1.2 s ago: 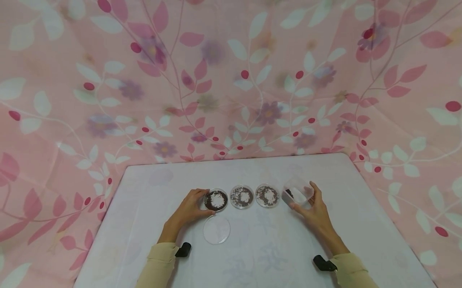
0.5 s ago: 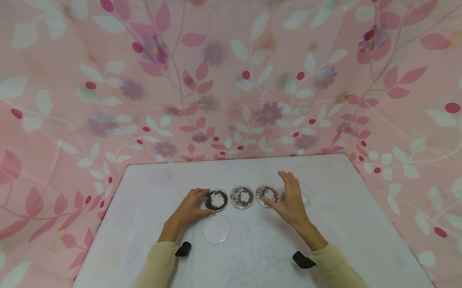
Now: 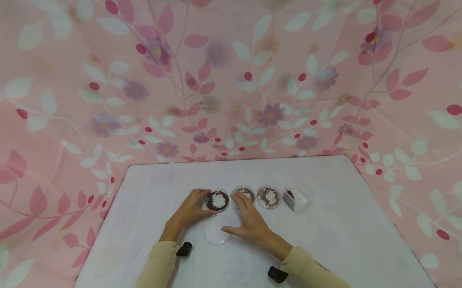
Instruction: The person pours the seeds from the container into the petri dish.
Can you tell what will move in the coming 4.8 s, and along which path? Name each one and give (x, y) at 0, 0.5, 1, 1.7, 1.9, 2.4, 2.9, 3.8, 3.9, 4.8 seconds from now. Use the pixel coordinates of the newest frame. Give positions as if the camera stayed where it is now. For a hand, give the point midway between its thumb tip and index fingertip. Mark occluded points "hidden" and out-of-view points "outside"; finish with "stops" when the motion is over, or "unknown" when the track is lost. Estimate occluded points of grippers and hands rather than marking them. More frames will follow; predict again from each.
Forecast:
clear round petri dish lid: (217, 230) (217, 230) (217, 230) (219, 227) (221, 221) (230, 201) (234, 190) (232, 190) (231, 190) (228, 193)
right hand: (225, 213) (214, 229) (215, 231) (217, 227) (219, 221) (226, 200) (230, 191) (228, 189) stops

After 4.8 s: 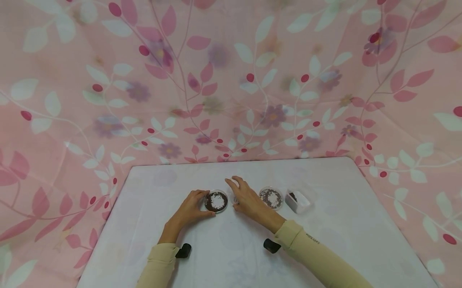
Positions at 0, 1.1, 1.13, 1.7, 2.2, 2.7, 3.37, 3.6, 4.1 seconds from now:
clear round petri dish lid: (230, 194) (220, 198) (220, 198) (218, 199) (216, 199) stops
right hand: (228, 193) (217, 196) (217, 196) (213, 198) (209, 198) (207, 203) stops

